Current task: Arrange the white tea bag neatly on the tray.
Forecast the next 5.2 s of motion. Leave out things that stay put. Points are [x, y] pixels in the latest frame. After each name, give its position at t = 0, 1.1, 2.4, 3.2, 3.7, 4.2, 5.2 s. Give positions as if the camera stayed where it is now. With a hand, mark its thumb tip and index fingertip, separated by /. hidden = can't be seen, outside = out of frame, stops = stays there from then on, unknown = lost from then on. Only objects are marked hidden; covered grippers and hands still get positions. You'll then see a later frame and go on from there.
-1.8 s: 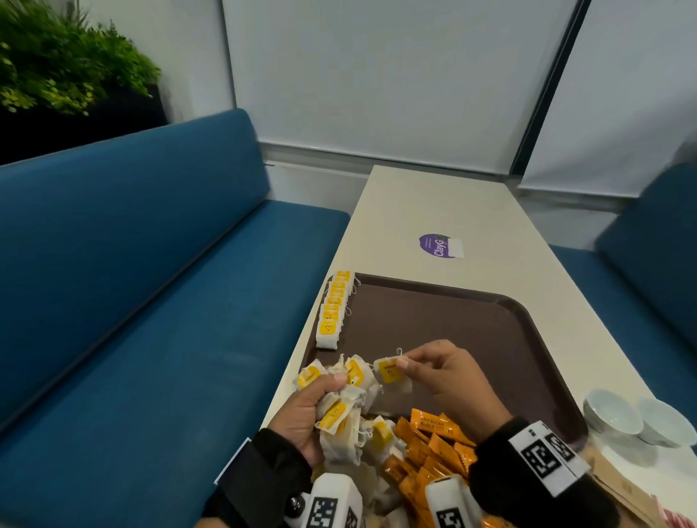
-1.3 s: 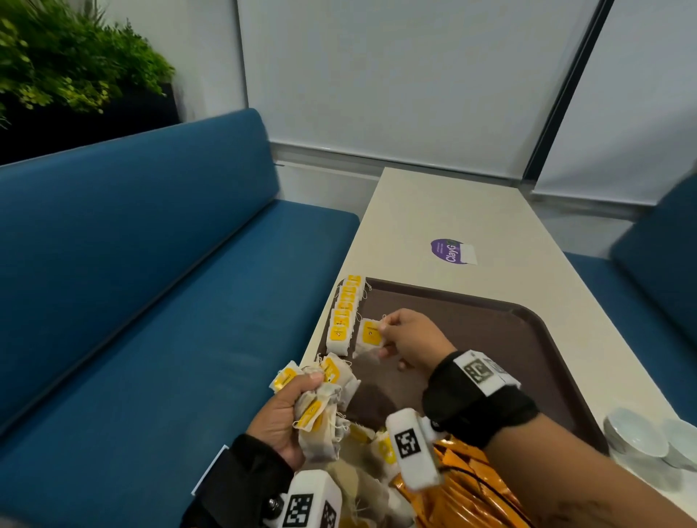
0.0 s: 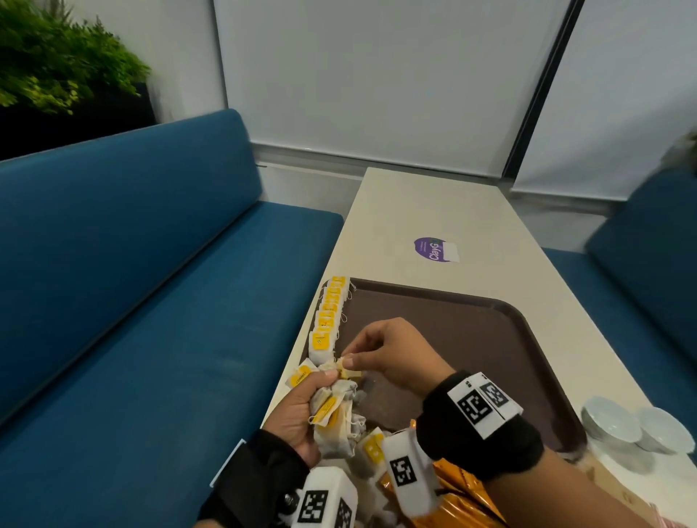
bunch of white tea bags: [330, 408] [296, 416] [315, 426] [313, 410] [300, 417] [281, 421] [348, 400]
white tea bag with yellow tag: [348, 368] [321, 350] [317, 354] [317, 354] [317, 354] hidden hidden
white tea bag with yellow tag: hidden hidden [337, 376] [339, 380] [334, 359] [316, 369] [316, 364]
left hand: [340, 372]/[357, 375] [308, 385]/[318, 394] [332, 389]/[342, 391] [322, 367]/[339, 380] [306, 377]/[324, 393] [290, 382]/[304, 392] [339, 370]/[366, 367]
right hand: [341, 362]/[344, 360] [324, 345]/[327, 338] [358, 379]/[339, 372] [341, 374]/[343, 377] [336, 344]/[338, 350] [319, 353]/[324, 352] [352, 403]/[357, 382]

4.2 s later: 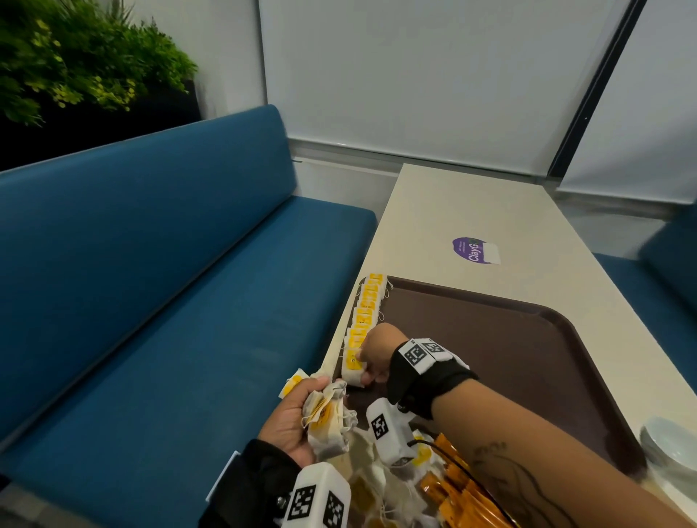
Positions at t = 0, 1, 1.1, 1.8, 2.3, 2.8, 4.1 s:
bunch of white tea bags: [325, 416] [391, 400] [396, 404] [387, 414] [366, 407] [353, 428] [345, 418]
white tea bag with yellow tag: hidden hidden hidden [395, 402] [402, 377] [369, 366] [356, 371]
white tea bag with yellow tag: hidden hidden hidden hidden hidden [373, 421] [386, 386]
left hand: [333, 377]/[348, 389] [382, 369]/[409, 369] [386, 372]/[414, 372] [390, 377]/[413, 378] [370, 374]/[384, 375] [357, 402]/[368, 406] [355, 389]/[366, 391]
right hand: [357, 350]/[362, 350] [397, 404]/[402, 383] [400, 400]/[405, 381] [390, 412]/[394, 392] [405, 384]/[419, 378] [378, 374]/[371, 355] [391, 381]/[401, 376]

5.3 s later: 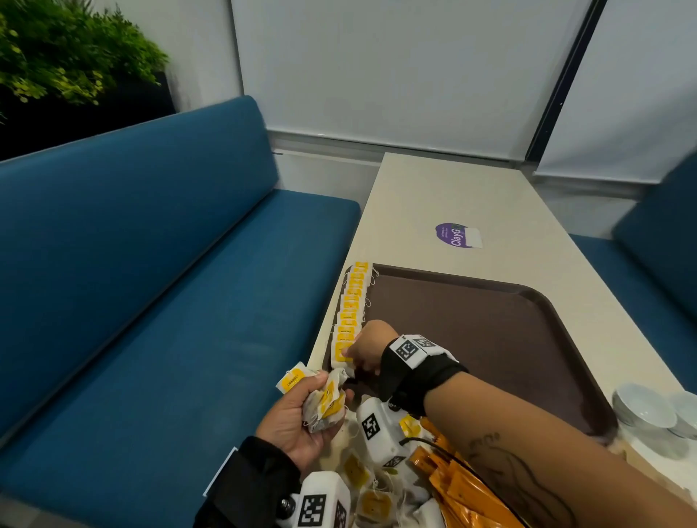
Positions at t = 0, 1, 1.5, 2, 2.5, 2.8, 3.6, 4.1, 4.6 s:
bunch of white tea bags: [323, 401] [358, 397] [308, 393] [298, 394] [302, 391] [306, 392] [328, 387] [312, 386] [316, 405]
white tea bag with yellow tag: hidden [380, 366] [365, 355] [344, 365] [339, 358] [344, 353] stops
white tea bag with yellow tag: hidden hidden [322, 393] [310, 395] [312, 391] [317, 390] [341, 380] [361, 343] [393, 353]
left hand: [330, 375]/[343, 374] [362, 361]/[377, 361] [312, 359]/[322, 364] [299, 361]/[310, 364] [306, 359]/[313, 360] [310, 357]/[316, 360] [332, 352]/[346, 356] [319, 356]/[328, 364] [336, 383]/[339, 392]
right hand: [342, 351]/[352, 355] [374, 363]/[388, 363] [358, 344]/[364, 341] [344, 380]/[345, 359] [344, 370]/[354, 364] [345, 356]/[354, 349] [336, 383]/[352, 374] [361, 324]/[376, 326] [396, 331]/[398, 338]

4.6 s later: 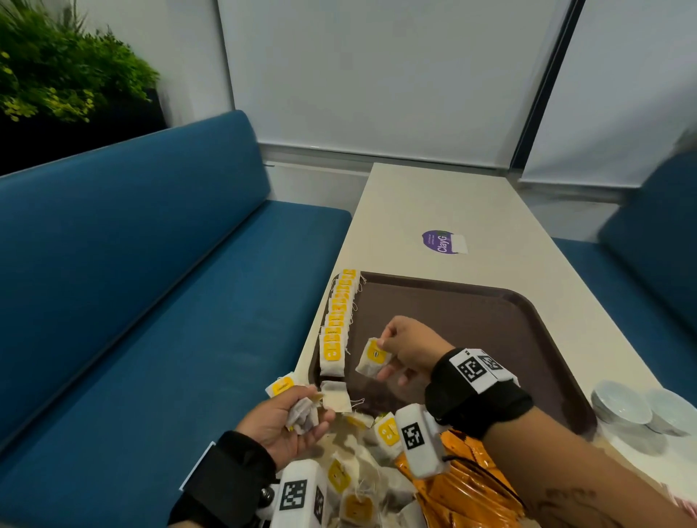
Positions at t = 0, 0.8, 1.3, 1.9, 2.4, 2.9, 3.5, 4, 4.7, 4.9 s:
bunch of white tea bags: [301, 412] [292, 380] [287, 385] [304, 383] [341, 380] [356, 379] [371, 383] [365, 386] [346, 355] [342, 354]
white tea bag with yellow tag: [374, 357] [338, 375] [332, 373] [333, 365] hidden hidden hidden hidden hidden hidden
white tea bag with yellow tag: hidden hidden hidden hidden hidden hidden [383, 381] [400, 352] [387, 300] [382, 275]
white tea bag with yellow tag: hidden hidden hidden hidden hidden [386, 361] [404, 364] [387, 369] [374, 333] [369, 322]
left hand: [320, 389]/[323, 398] [301, 354]/[310, 359] [296, 360]/[303, 364] [309, 356]/[332, 363] [341, 347]/[370, 349] [349, 344]/[396, 358] [367, 351]/[401, 362] [369, 356]/[386, 362] [366, 340]/[364, 336] [359, 338]/[358, 337]
right hand: [379, 336]/[380, 343] [338, 356]/[341, 356] [341, 385]/[343, 366] [361, 341]/[368, 335] [358, 380]/[364, 359] [379, 388]/[377, 380] [383, 389]/[387, 382] [414, 358]/[411, 357] [393, 297]/[399, 299] [388, 273]/[388, 271]

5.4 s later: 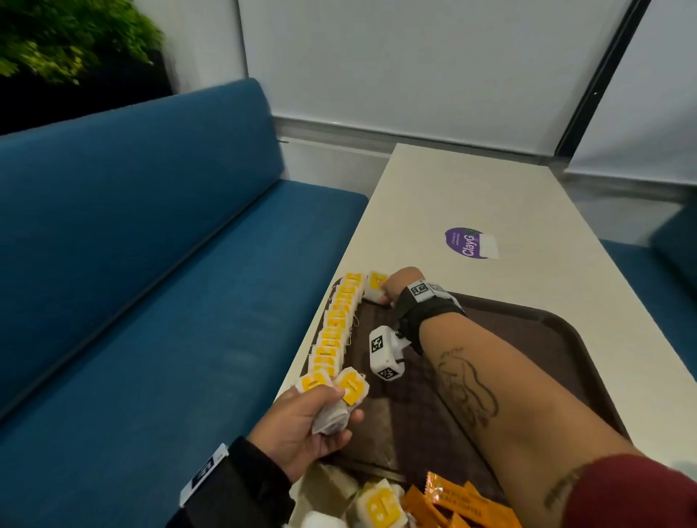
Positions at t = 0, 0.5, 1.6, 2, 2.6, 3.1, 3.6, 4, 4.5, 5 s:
bunch of white tea bags: [332, 401] [334, 402] [319, 422] [325, 422] [345, 421] hidden hidden hidden hidden hidden
white tea bag with yellow tag: [351, 386] [350, 411] [368, 300] [370, 300] [370, 300] [370, 300] hidden hidden hidden hidden
white tea bag with yellow tag: [314, 382] [312, 382] [304, 401] [310, 407] [335, 411] [374, 342] [370, 300] [372, 292] [370, 300] [370, 300]
white tea bag with yellow tag: hidden hidden hidden hidden hidden [339, 436] [332, 427] [329, 428] [350, 422] [354, 455]
left hand: [348, 389]/[354, 383] [344, 378]/[353, 379] [334, 410]/[346, 391] [335, 425]/[352, 393] [356, 436]/[375, 373] [352, 450]/[363, 405] [341, 433]/[354, 399] [335, 436]/[350, 400] [350, 441]/[365, 380] [358, 470]/[377, 399]
right hand: [376, 275]/[383, 274] [355, 324]/[363, 323] [367, 289]/[374, 283] [388, 286]/[392, 269] [350, 406]/[349, 391] [380, 337]/[392, 338] [368, 288]/[377, 282] [368, 279]/[377, 276] [350, 374]/[359, 372] [353, 459]/[357, 443]

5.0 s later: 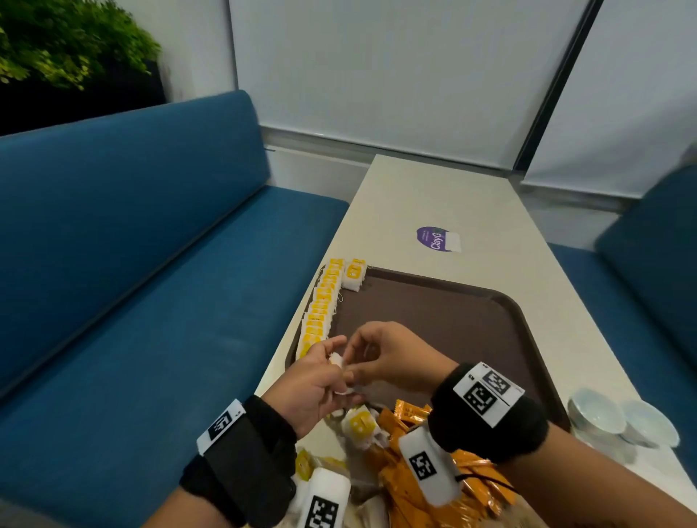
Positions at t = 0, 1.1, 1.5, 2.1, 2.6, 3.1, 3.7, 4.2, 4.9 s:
white tea bag with yellow tag: [341, 373] [365, 282] [353, 280] stops
bunch of white tea bags: hidden hidden hidden [311, 438] [316, 471] [303, 495] [318, 463] [335, 415] [348, 383]
left hand: [344, 385]/[358, 339] [312, 353]/[311, 334] [312, 353]/[315, 336] [309, 357]/[309, 339] [307, 477]/[309, 400] [290, 505]/[304, 427] [315, 496]/[318, 415] [323, 451]/[336, 417] [351, 358]/[359, 339]
right hand: [340, 375]/[343, 362] [371, 276]/[365, 279] [353, 269]/[357, 268] [360, 274]/[371, 260] [347, 522]/[322, 424] outside/[301, 458] [309, 501]/[308, 441] [338, 452]/[332, 417] [343, 402]/[344, 329]

